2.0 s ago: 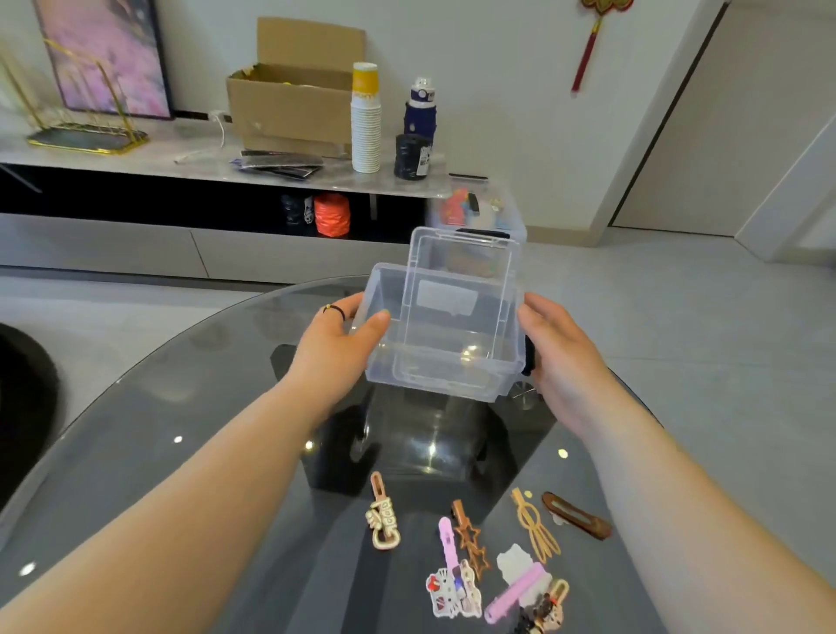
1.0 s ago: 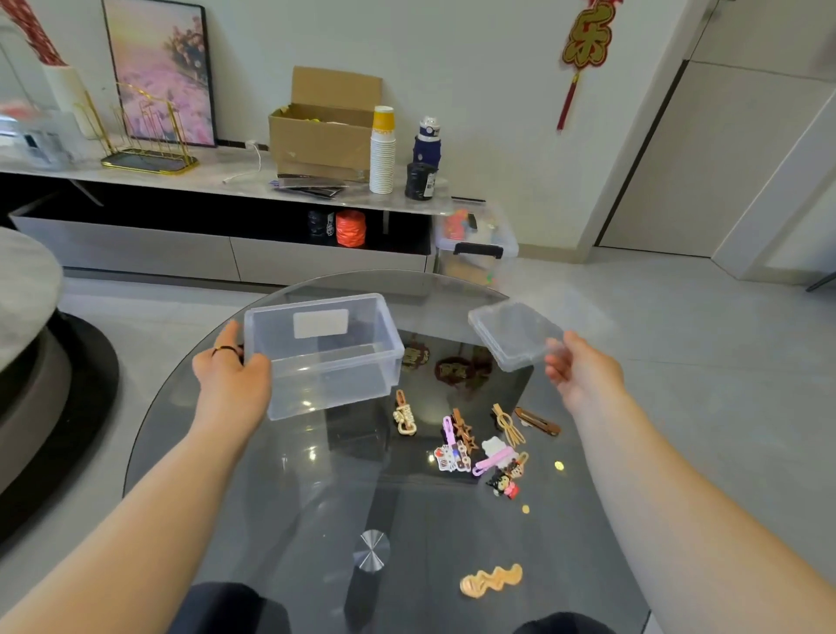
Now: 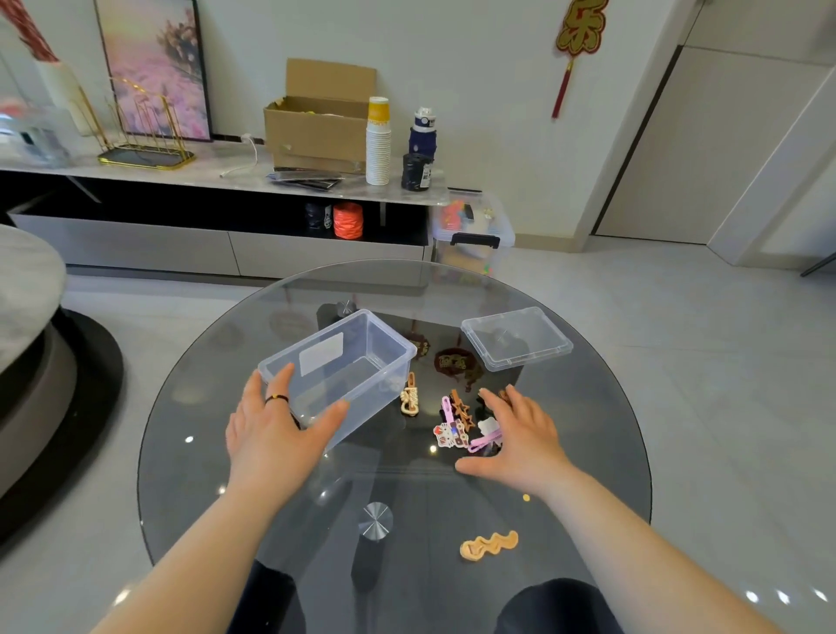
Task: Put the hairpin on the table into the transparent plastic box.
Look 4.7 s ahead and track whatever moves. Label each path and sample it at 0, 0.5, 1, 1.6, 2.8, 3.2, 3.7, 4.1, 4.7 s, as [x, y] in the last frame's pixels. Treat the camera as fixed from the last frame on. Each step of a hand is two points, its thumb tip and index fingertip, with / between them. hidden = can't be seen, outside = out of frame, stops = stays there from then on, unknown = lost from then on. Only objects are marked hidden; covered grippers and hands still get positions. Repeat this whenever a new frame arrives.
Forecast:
transparent plastic box: [340, 376] [349, 381] [355, 383] [354, 382] [364, 372] [364, 372] [364, 372] [346, 383] [369, 374]
cream lettered hair clip: [409, 395] [409, 395] [409, 395] [409, 395] [428, 397] [436, 406] [370, 336] [357, 399] [357, 399]
tan looped hair clip: hidden hidden hidden hidden [462, 378] [471, 398] [416, 339] [364, 398] [364, 398]
pink hair clip with white cloud: [486, 438] [473, 426] [479, 412] [489, 442] [489, 442] [489, 442] [489, 442] [487, 437] [485, 429]
left hand: [342, 396]/[288, 356] [346, 427]/[304, 371] [344, 433]/[316, 380] [349, 433]/[315, 375] [446, 418]/[437, 382] [446, 411]/[435, 394] [359, 333]/[368, 330] [320, 357]/[323, 341] [463, 431]/[444, 404]
right hand: [451, 456]/[478, 382] [466, 417]/[472, 417] [475, 409]/[487, 421] [442, 335]/[437, 361] [480, 381]/[466, 372] [494, 394]/[477, 390] [418, 331]/[407, 317] [398, 343]/[386, 325] [485, 444]/[490, 437]

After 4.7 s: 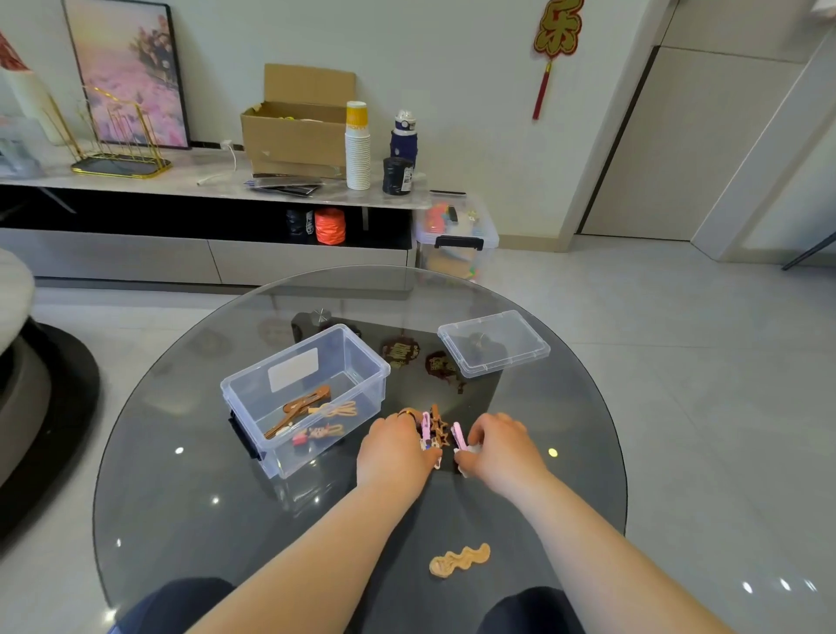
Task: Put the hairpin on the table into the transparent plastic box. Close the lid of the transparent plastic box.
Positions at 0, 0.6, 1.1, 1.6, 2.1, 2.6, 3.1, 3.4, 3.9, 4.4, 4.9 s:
transparent plastic box: [307, 400] [307, 400] [302, 390] [310, 402] [324, 404] [324, 404] [324, 404] [335, 398] [341, 381] stops
transparent plastic lid: [492, 342] [492, 342] [492, 342] [492, 342] [492, 342] [492, 342] [492, 342] [492, 342] [493, 341] [484, 339] [478, 325]
pink cartoon cat hair clip: [427, 435] [326, 356] [360, 382] stops
pink hair clip with white cloud: [460, 438] [459, 433] [424, 412] [350, 364] [314, 423] stops
tan wavy hair clip: [460, 560] [460, 560] [460, 560] [460, 560] [460, 560] [448, 541] [332, 379] [320, 389] stops
left hand: [435, 442]/[417, 414] [315, 354]/[317, 334] [312, 435]/[258, 358] [309, 455]/[267, 356] [447, 533]/[448, 485] [443, 533]/[441, 518] [318, 374]/[308, 362] [292, 387]/[257, 343] [429, 385]/[447, 373] [484, 358]/[469, 338] [454, 329]/[445, 314]
right hand: [458, 455]/[464, 446] [459, 424]/[459, 448] [425, 410]/[424, 412] [332, 364]/[330, 357] [438, 475]/[426, 459] [457, 523]/[453, 524] [351, 364]/[338, 359] [413, 348]/[409, 334] [521, 343]/[547, 332] [522, 349]/[534, 335] [539, 322]/[531, 323]

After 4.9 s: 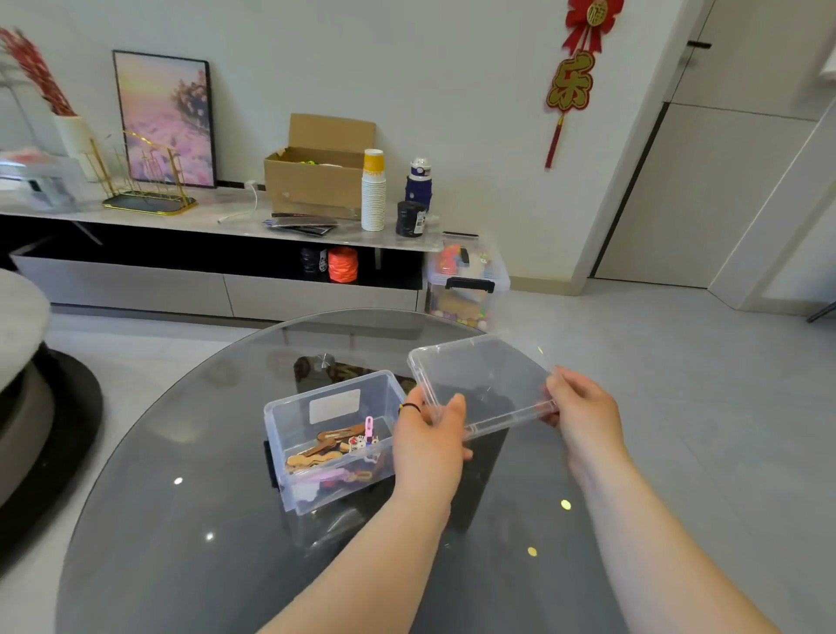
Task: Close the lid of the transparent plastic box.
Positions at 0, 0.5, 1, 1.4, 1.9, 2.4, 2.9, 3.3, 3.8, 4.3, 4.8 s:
transparent plastic box: [334, 441] [334, 441] [337, 435] [336, 421] [341, 424] [339, 424] [340, 443] [349, 442] [352, 444] [362, 441] [368, 439]
transparent plastic lid: [482, 386] [329, 413] [335, 413] [334, 398] [338, 404] [337, 407] [337, 422] [341, 420] [344, 424] [359, 421] [366, 419]
left hand: [456, 392]/[447, 375] [267, 440]/[268, 449] [281, 433]/[285, 416] [270, 411]/[291, 401] [279, 379]/[285, 394] [273, 369]/[295, 369] [287, 373]/[310, 372] [263, 410]/[286, 418] [291, 413]/[303, 426] [290, 411]/[295, 438] [300, 409]/[295, 421]
right hand: [547, 384]/[538, 386] [398, 400]/[399, 395] [404, 395]/[400, 399] [399, 379]/[398, 390] [400, 397]/[407, 404] [360, 376]/[366, 349] [314, 469]/[319, 382] [321, 470]/[321, 383] [318, 472]/[326, 390] [395, 418]/[415, 419] [419, 416]/[442, 400]

